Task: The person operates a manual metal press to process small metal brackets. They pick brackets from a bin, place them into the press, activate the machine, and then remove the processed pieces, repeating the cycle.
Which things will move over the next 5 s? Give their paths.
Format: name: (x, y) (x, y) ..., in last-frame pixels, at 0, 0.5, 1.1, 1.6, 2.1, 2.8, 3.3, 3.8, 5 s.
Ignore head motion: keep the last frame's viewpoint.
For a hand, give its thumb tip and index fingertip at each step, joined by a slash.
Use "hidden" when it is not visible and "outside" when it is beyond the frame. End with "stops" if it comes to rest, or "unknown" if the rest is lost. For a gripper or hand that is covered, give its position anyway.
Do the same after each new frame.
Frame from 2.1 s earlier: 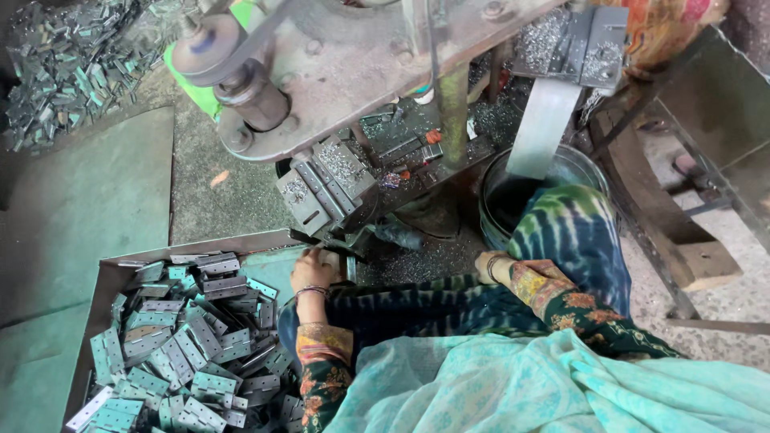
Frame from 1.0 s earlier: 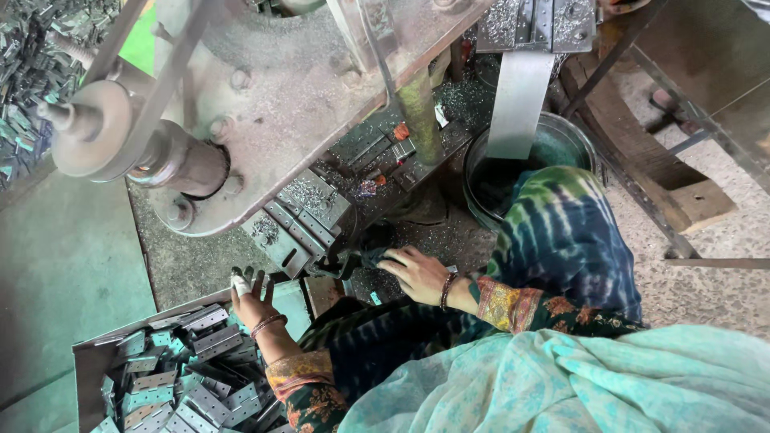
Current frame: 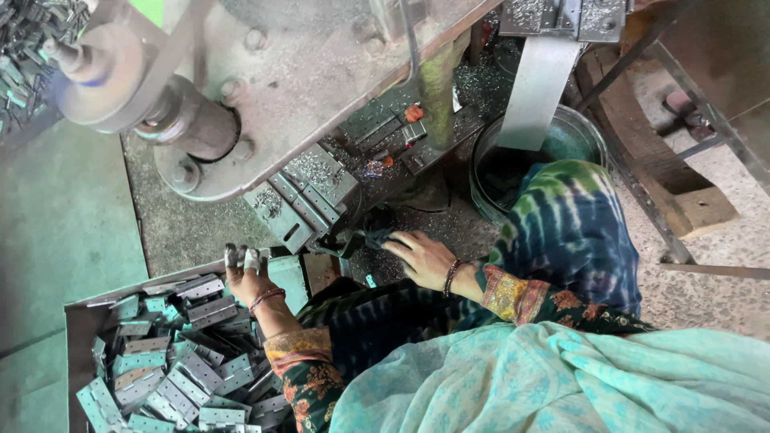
bent lever with black wrapped grip: (379, 238) (351, 224) (354, 236) (362, 243) (372, 255) (370, 252) (393, 256) (384, 244) (385, 235)
steel hinge with holes: (306, 202) (306, 202) (269, 190) (250, 186) (259, 180) (248, 180) (266, 185) (280, 190) (306, 207)
left hand: (252, 254)/(231, 247) (279, 221)/(262, 214) (291, 204)/(284, 195) (276, 202)/(267, 192) (283, 198)/(275, 186) (277, 204)/(271, 196) (290, 198)/(280, 190) (298, 201)/(287, 189) (318, 224)/(312, 213)
right hand: (407, 267)/(386, 244) (371, 249)/(362, 220) (368, 255)/(359, 225) (369, 258)/(361, 227) (376, 269)/(372, 238) (377, 271)/(372, 239) (400, 272)/(394, 236) (404, 264)/(396, 231) (398, 258)/(395, 221)

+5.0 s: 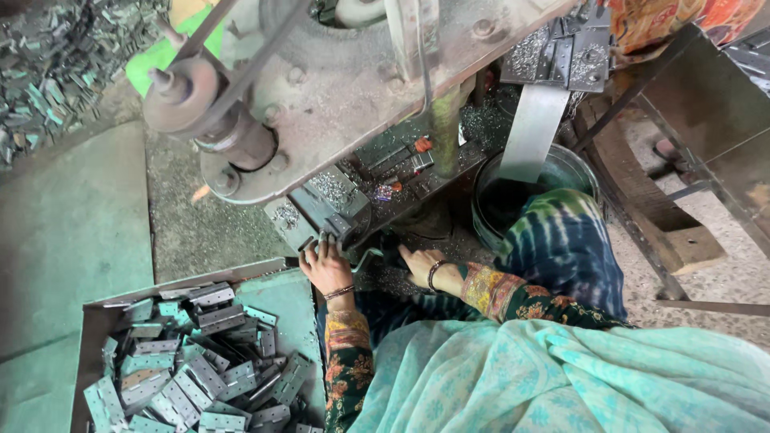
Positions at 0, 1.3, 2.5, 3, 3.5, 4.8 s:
bent lever with black wrapped grip: (396, 257) (350, 254) (371, 260) (370, 263) (372, 263) (359, 248)
steel hinge with holes: (328, 229) (276, 216) (264, 208) (262, 205) (257, 202) (265, 181)
left hand: (336, 246)/(331, 236) (298, 232)/(287, 221) (284, 226)/(274, 211) (285, 224)/(280, 215) (272, 221)/(267, 208) (235, 302)/(226, 288)
right hand: (409, 278)/(405, 245) (351, 271)/(334, 244) (369, 278)/(365, 250) (366, 277)/(362, 250) (369, 281)/(364, 252) (357, 273)/(354, 243)

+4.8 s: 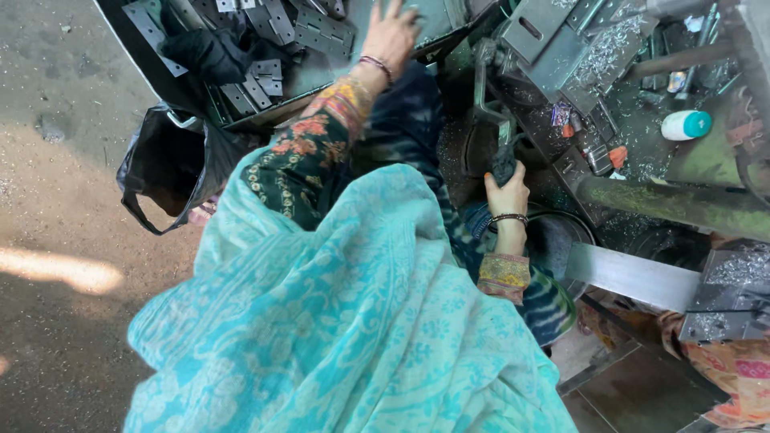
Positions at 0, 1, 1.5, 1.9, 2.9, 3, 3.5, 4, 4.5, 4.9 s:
bent lever with black wrapped grip: (503, 162) (493, 161) (492, 161) (485, 171) (503, 198) stops
steel hinge with holes: (587, 19) (542, 34) (526, 41) (532, 36) (514, 68) (516, 68) (521, 75) (542, 76) (508, 93) (508, 100)
left hand: (405, 44)/(418, 25) (511, 79)/(529, 68) (502, 83)/(517, 75) (510, 75)/(524, 64) (500, 105)/(509, 94) (493, 111)/(506, 96) (512, 106)/(511, 88) (547, 101)/(535, 84) (504, 118)/(502, 98) (501, 124)/(502, 105)
right hand: (488, 174)/(517, 158) (481, 176)/(510, 157) (477, 181)/(509, 156) (470, 187)/(500, 168) (484, 211)/(513, 183) (495, 220)/(520, 191) (593, 251)/(581, 225) outside outside outside

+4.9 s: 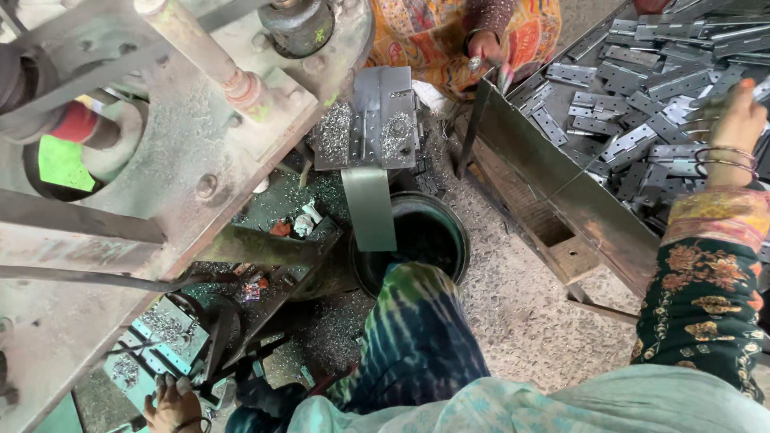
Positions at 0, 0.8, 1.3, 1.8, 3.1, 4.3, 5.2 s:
bent lever with black wrapped grip: (257, 393) (257, 393) (257, 393) (257, 393) (257, 393) (257, 393) (284, 342)
steel hinge with holes: (159, 364) (150, 349) (154, 344) (154, 349) (163, 351) (178, 296) (166, 298)
left hand: (182, 367)/(168, 362) (178, 358)/(176, 353) (177, 355)/(176, 359) (180, 356)/(178, 356) (185, 356)/(174, 351) (200, 315)/(193, 304) (185, 319)/(179, 304)
right hand: (752, 76)/(698, 100) (684, 86)/(636, 99) (707, 85)/(641, 103) (726, 82)/(642, 96) (705, 70)/(644, 90) (263, 357)/(255, 334) (292, 356)/(287, 323)

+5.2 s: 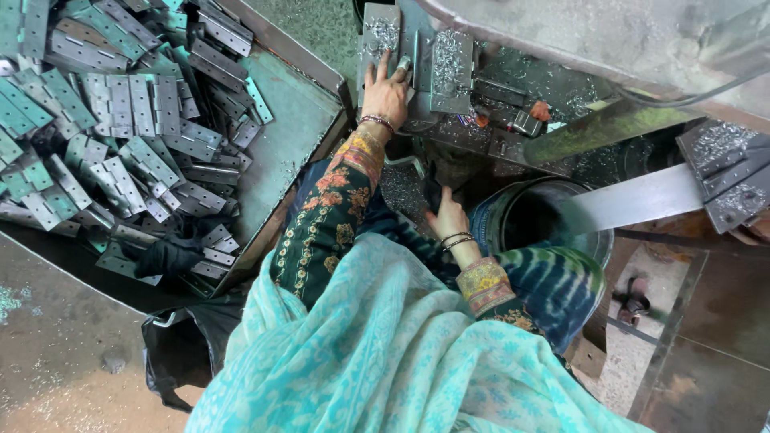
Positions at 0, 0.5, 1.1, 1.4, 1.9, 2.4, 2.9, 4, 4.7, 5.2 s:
bent lever with black wrapped grip: (432, 192) (431, 192) (431, 202) (438, 207) (446, 211) (455, 196) (478, 215) (478, 215) hidden hidden
steel hinge with holes: (414, 58) (416, 55) (411, 54) (413, 68) (410, 81) (429, 126) (441, 131) (478, 167) (464, 133) (431, 114)
left hand: (404, 90)/(409, 74) (406, 91)/(410, 71) (403, 83)/(406, 68) (409, 83)/(407, 69) (408, 94)/(410, 79) (418, 154)/(423, 134) (426, 148)/(434, 136) (455, 172)/(457, 170) (421, 154)/(423, 140) (428, 149)/(419, 126)
right hand: (426, 208)/(447, 183) (420, 207)/(442, 185) (425, 218)/(448, 192) (433, 225)/(451, 204) (441, 229)/(459, 209) (454, 219)/(470, 199) (593, 227)/(581, 205) (514, 198)/(520, 179) (462, 164)/(459, 151) (441, 177)/(446, 148)

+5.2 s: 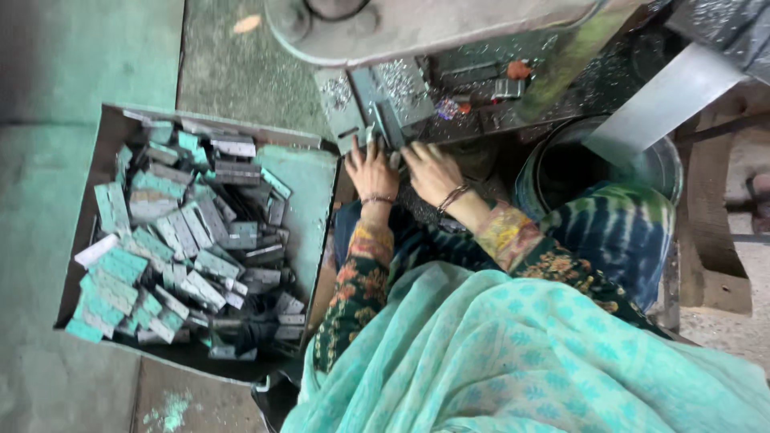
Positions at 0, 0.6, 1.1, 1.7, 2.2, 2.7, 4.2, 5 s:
bent lever with black wrapped grip: hidden (441, 193) (448, 198) (460, 202) (462, 195) (458, 195) (448, 193) (463, 178)
steel hinge with holes: (381, 124) (373, 99) (379, 94) (378, 107) (390, 100) (386, 98) (373, 86) (403, 87)
left hand: (396, 155)/(380, 138) (386, 127)/(372, 113) (379, 126)/(377, 108) (376, 119)/(372, 101) (381, 121)/(382, 101) (378, 113)/(377, 96) (375, 108)/(372, 94) (328, 195)/(319, 182)
right hand: (415, 176)/(406, 149) (442, 211)/(449, 176) (449, 215)/(459, 181) (464, 215)/(469, 186) (468, 217)/(474, 185) (466, 218)/(472, 189) (453, 214)/(459, 182) (469, 202)/(477, 167)

